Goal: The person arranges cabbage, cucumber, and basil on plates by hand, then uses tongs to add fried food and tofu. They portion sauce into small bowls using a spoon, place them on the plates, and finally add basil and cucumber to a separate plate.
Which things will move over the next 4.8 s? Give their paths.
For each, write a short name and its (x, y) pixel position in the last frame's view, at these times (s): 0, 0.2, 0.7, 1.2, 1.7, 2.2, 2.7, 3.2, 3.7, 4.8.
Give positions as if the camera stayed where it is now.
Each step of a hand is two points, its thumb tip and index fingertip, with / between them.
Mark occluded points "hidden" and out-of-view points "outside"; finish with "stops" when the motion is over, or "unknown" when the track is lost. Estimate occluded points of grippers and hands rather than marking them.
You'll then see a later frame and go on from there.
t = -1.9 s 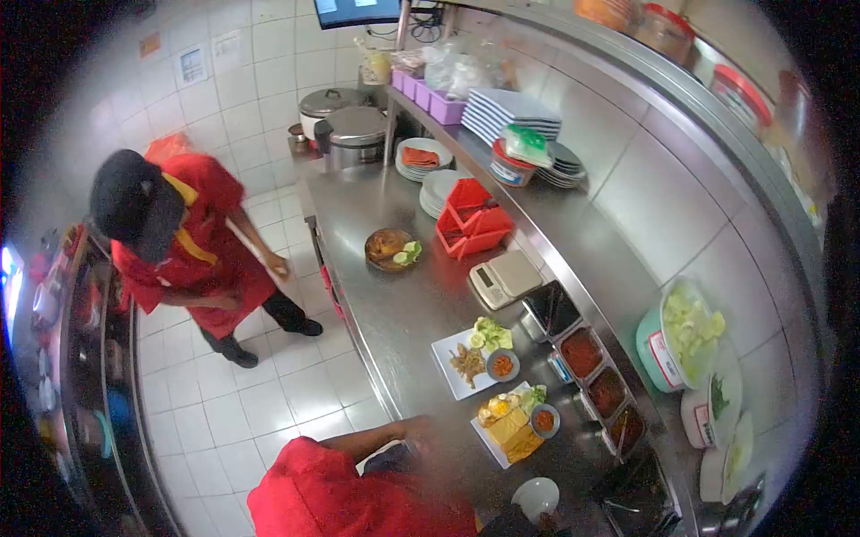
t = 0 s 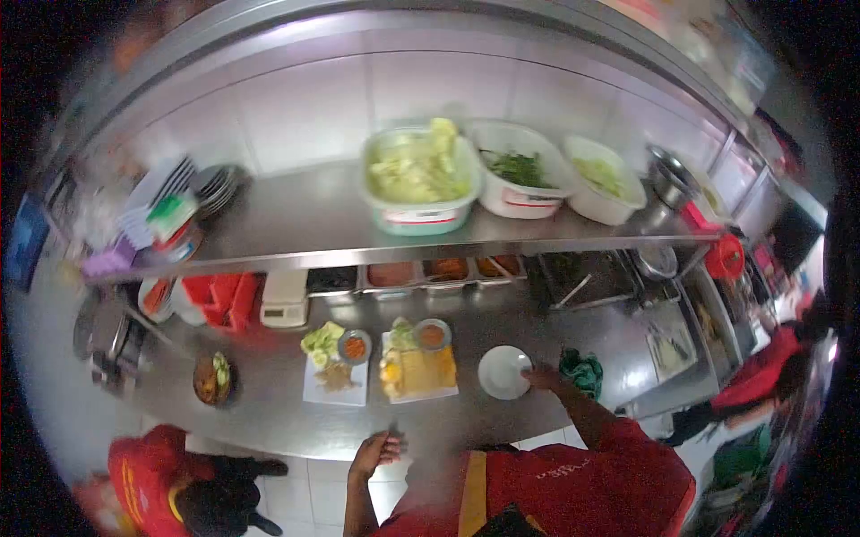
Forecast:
white plastic basket of basil: (519, 170) (519, 170) (520, 181) (523, 199) (527, 201) (530, 192) stops
bunch of basil leaves: hidden hidden hidden hidden hidden (551, 126) (584, 135) (582, 142) (518, 355) (497, 363)
left hand: (385, 427)/(398, 437) (410, 419)/(419, 431) (533, 264)/(517, 219) (532, 264)/(536, 242) (535, 266)/(539, 238) (545, 234)/(537, 213) (562, 217)/(543, 179) (555, 207)/(544, 186) (494, 342)/(491, 340) (506, 379)/(496, 375)
right hand: (523, 368)/(529, 364) (544, 334)/(543, 317) (566, 220)/(559, 206) (579, 206)/(572, 182) (537, 186)/(540, 175) (563, 125)/(556, 122) (594, 132)/(583, 125) (593, 144)/(578, 130) (523, 353)/(519, 346) (508, 371)/(505, 356)

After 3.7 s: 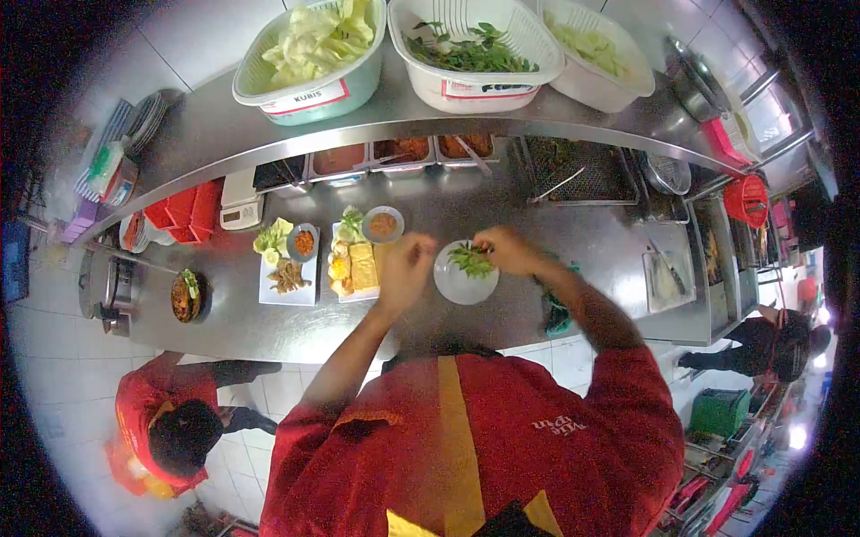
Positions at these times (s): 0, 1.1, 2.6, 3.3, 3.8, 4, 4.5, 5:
bunch of basil leaves: (470, 259) (454, 262) (456, 260) (456, 260) (457, 271) (459, 257) stops
small basil sprig: hidden hidden (499, 19) (493, 198) (454, 260) (459, 249) (463, 250) (500, 136)
left hand: (430, 244)/(429, 241) (463, 283)/(453, 276) (423, 276)/(421, 270) (423, 281)/(421, 275) (455, 272)/(446, 258) (454, 272)/(449, 252) (446, 263)/(453, 249) (458, 261)/(447, 240)
right hand: (476, 258)/(473, 248) (467, 273)/(466, 254) (510, 2)/(509, 4) (512, 168)/(506, 159) (453, 256)/(451, 249) (466, 256)/(465, 246) (470, 273)/(473, 263) (535, 141)/(540, 138)

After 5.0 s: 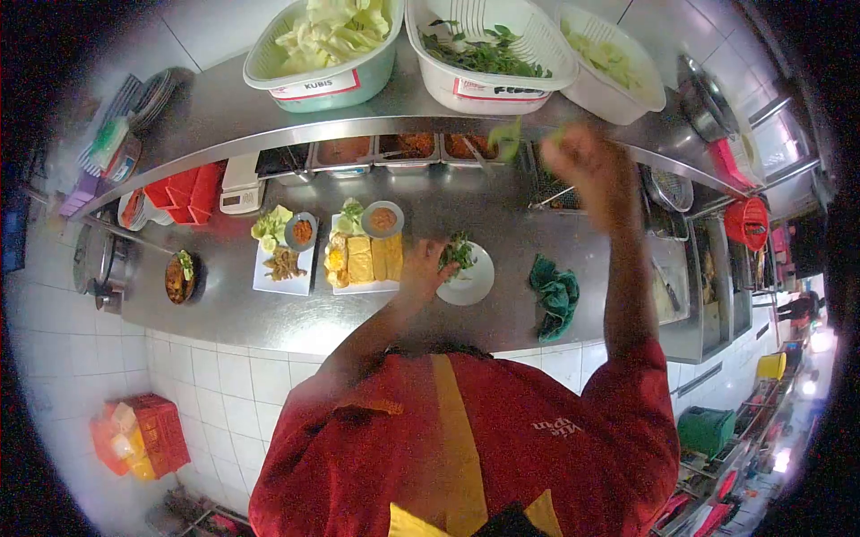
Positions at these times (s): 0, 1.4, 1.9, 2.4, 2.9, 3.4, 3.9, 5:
pale cucumber slices: hidden hidden hidden hidden hidden hidden (641, 24) (462, 282)
left hand: (455, 261)/(445, 239) (481, 229)/(478, 221) (473, 11)/(462, 6) (492, 229)/(491, 187) (402, 264)/(403, 247) (407, 244)/(406, 229) (443, 235)/(445, 219) (447, 288)/(438, 288)
right hand: (542, 148)/(547, 145) (462, 267)/(462, 251) (456, 263)/(460, 247) (667, 111)/(653, 88) (597, 59)/(588, 38) (579, 45)/(587, 33) (635, 29)/(633, 16) (466, 273)/(466, 265)

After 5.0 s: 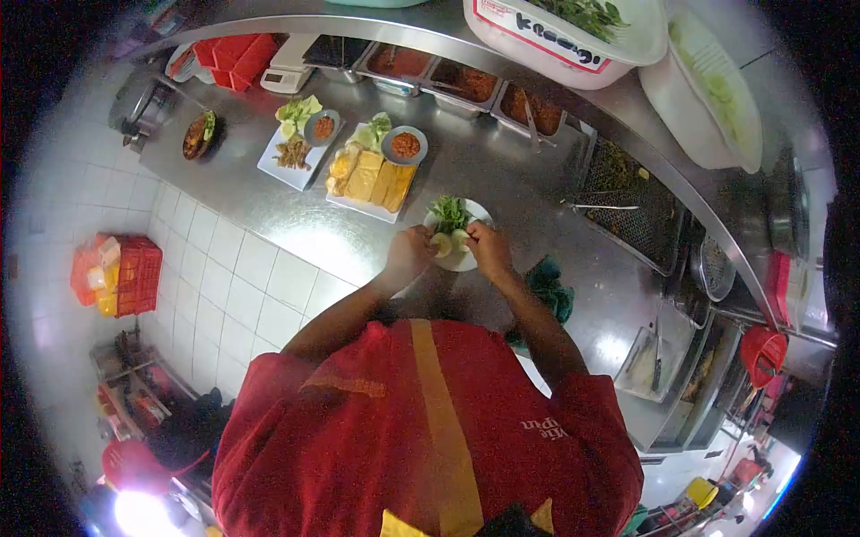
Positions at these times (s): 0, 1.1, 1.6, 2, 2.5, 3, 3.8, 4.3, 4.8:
pale cucumber slices: hidden hidden hidden hidden hidden hidden (490, 251) (471, 249) (466, 246)
left hand: (436, 242)/(427, 238) (437, 250)/(441, 224) (437, 250)/(435, 221) (443, 249)/(440, 217) (445, 253)/(445, 225) (435, 237)/(435, 213) (479, 244)/(482, 241) (471, 238)/(470, 237) (472, 239)/(471, 235)
right hand: (464, 236)/(468, 228) (462, 243)/(469, 237) (462, 246)/(470, 241) (464, 248)/(470, 242) (484, 245)/(489, 233) (722, 86)/(732, 83) (493, 253)/(494, 241) (483, 246)/(480, 241) (485, 246)/(477, 244)

